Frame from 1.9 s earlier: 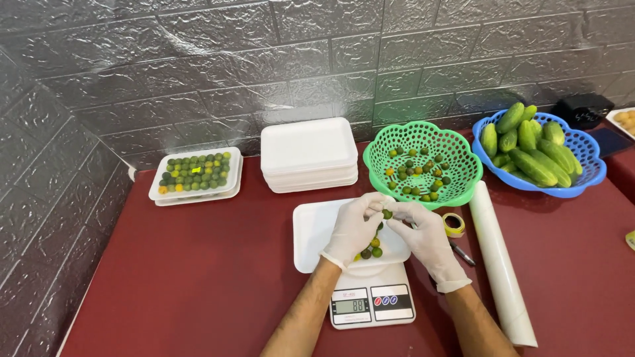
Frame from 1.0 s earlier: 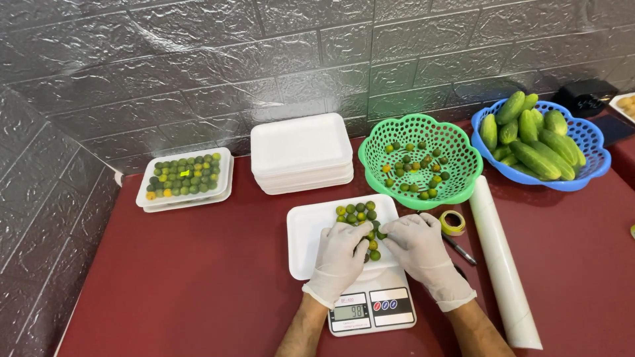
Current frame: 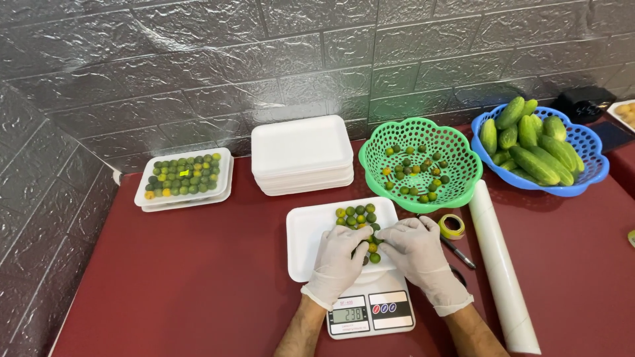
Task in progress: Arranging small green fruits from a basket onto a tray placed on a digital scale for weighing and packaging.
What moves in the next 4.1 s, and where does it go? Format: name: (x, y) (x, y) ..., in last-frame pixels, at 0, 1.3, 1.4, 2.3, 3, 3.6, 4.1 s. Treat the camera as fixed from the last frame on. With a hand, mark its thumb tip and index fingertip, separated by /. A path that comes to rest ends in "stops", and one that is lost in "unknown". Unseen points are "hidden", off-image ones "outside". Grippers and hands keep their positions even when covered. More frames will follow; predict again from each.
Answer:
small yellow-green citrus fruit: hidden hidden hidden hidden hidden (415, 160) (399, 198)
left hand: (363, 244)/(373, 232) (362, 242)/(370, 230) (361, 241)/(370, 229) (396, 186)/(401, 178) (398, 170)/(405, 160) (409, 159)/(415, 153) (390, 203)/(399, 193)
right hand: (382, 246)/(378, 238) (382, 255)/(382, 236) (381, 255)/(382, 236) (443, 169)/(441, 159) (424, 170)/(414, 162) (422, 164)/(415, 152) (400, 207)/(396, 187)

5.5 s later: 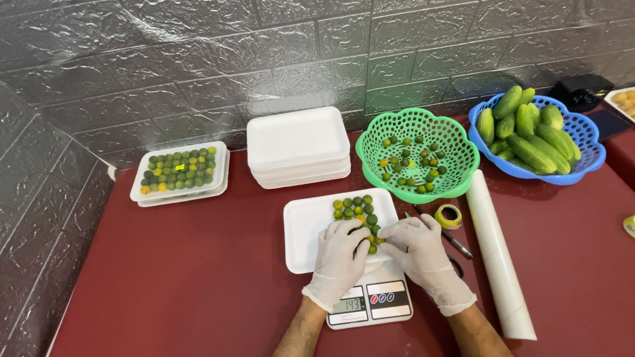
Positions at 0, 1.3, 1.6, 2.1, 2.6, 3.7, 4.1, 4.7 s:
small green citrus fruit: hidden hidden hidden hidden (402, 173) (380, 246) stops
left hand: (368, 242)/(368, 236) (365, 228)/(369, 221) (383, 192)/(387, 181) (397, 174)/(405, 172) (397, 175)/(398, 171) (368, 249)/(376, 244) (368, 252)/(375, 246) (364, 246)/(371, 239)
right hand: (379, 247)/(382, 236) (404, 214)/(405, 206) (437, 161)/(435, 150) (414, 181)/(408, 179) (401, 181)/(401, 167) (386, 254)/(379, 248) (387, 254)/(379, 247) (389, 254)/(380, 238)

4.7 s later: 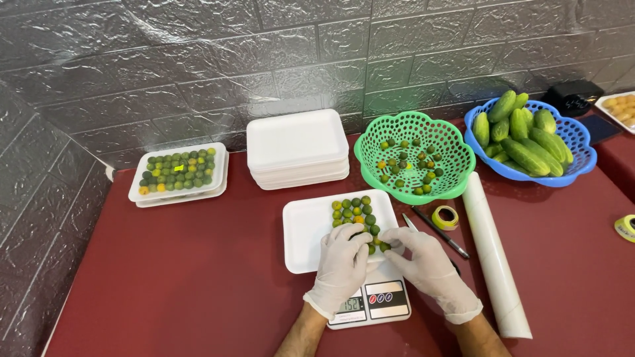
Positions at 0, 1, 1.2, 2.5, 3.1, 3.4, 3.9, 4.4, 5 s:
small green citrus fruit: (384, 246) (371, 250) stops
small green citrus fruit: hidden hidden hidden hidden hidden hidden hidden (404, 170) (383, 208)
left hand: (365, 246)/(372, 239) (369, 200)/(370, 196) (370, 202)/(369, 199) (351, 222)/(351, 216) (376, 192)/(373, 184) (377, 201)/(371, 187) (371, 201)/(370, 184) (370, 196)/(368, 185) (368, 213)/(372, 206)
right hand: (389, 254)/(380, 238) (378, 203)/(370, 193) (379, 204)/(370, 194) (393, 230)/(391, 227) (429, 170)/(424, 160) (425, 177)/(419, 174) (410, 182)/(402, 175) (407, 179)/(403, 170) (384, 217)/(383, 208)

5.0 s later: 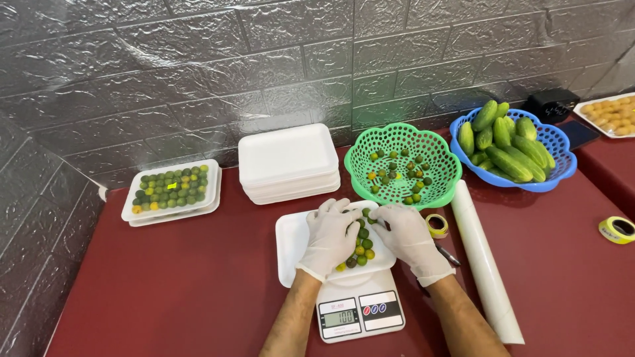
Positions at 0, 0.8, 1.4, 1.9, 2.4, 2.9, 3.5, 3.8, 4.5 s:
small green citrus fruit: hidden hidden hidden hidden hidden (376, 169) (370, 204) (376, 221) (376, 232)
left hand: (358, 224)/(361, 217) (364, 232)/(366, 220) (372, 205)/(373, 192) (386, 184)/(385, 180) (387, 185)/(386, 179) (375, 170)/(371, 156) (366, 210)/(372, 197) (376, 224)/(379, 214) (373, 236)/(375, 226)
right hand: (374, 227)/(373, 218) (373, 230)/(371, 224) (401, 191)/(398, 182) (403, 186)/(398, 177) (400, 183)/(396, 179) (383, 177)/(378, 162) (376, 210)/(368, 195) (377, 226)/(372, 211) (380, 238)/(381, 234)

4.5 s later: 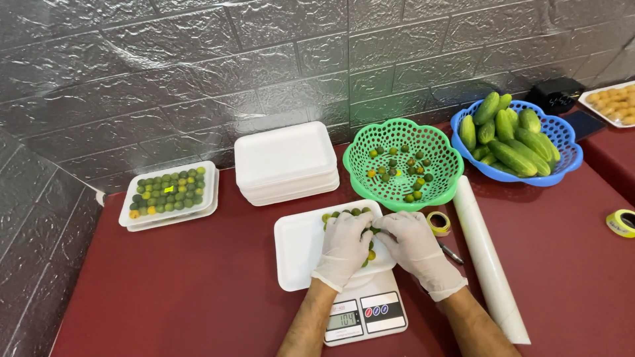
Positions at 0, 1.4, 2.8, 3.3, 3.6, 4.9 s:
left hand: (371, 233)/(372, 223) (356, 220)/(361, 210) (385, 194)/(388, 188) (384, 175)/(387, 170) (379, 176)/(382, 173) (372, 203)/(378, 193)
right hand: (378, 235)/(379, 231) (379, 234)/(378, 225) (427, 177)/(425, 167) (419, 179)/(411, 170) (415, 178)/(410, 172) (379, 206)/(376, 191)

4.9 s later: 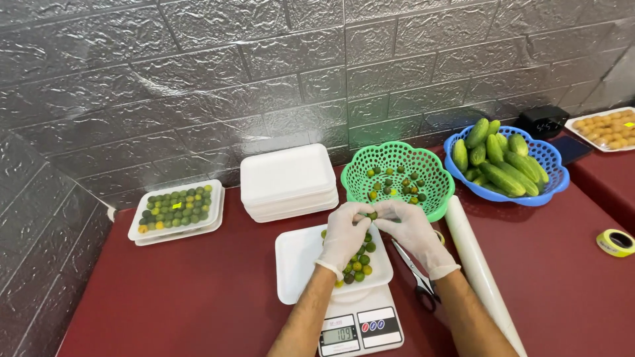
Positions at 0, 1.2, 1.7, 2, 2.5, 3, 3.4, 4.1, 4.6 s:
small green citrus fruit: (372, 214) (375, 256) stops
left hand: (368, 221)/(373, 210) (374, 261)/(373, 256) (370, 261)/(371, 257) (369, 261)/(370, 258) (368, 260)/(370, 257) (365, 259)/(367, 254) (364, 258)/(367, 254) (370, 203)/(374, 198) (372, 195)/(379, 187)
right hand: (375, 223)/(371, 209) (374, 266)/(372, 250) (377, 267)/(378, 253) (378, 268)/(381, 256) (376, 268)/(376, 252) (377, 269)/(373, 249) (376, 268)/(372, 245) (400, 198)/(397, 191) (395, 195)/(386, 185)

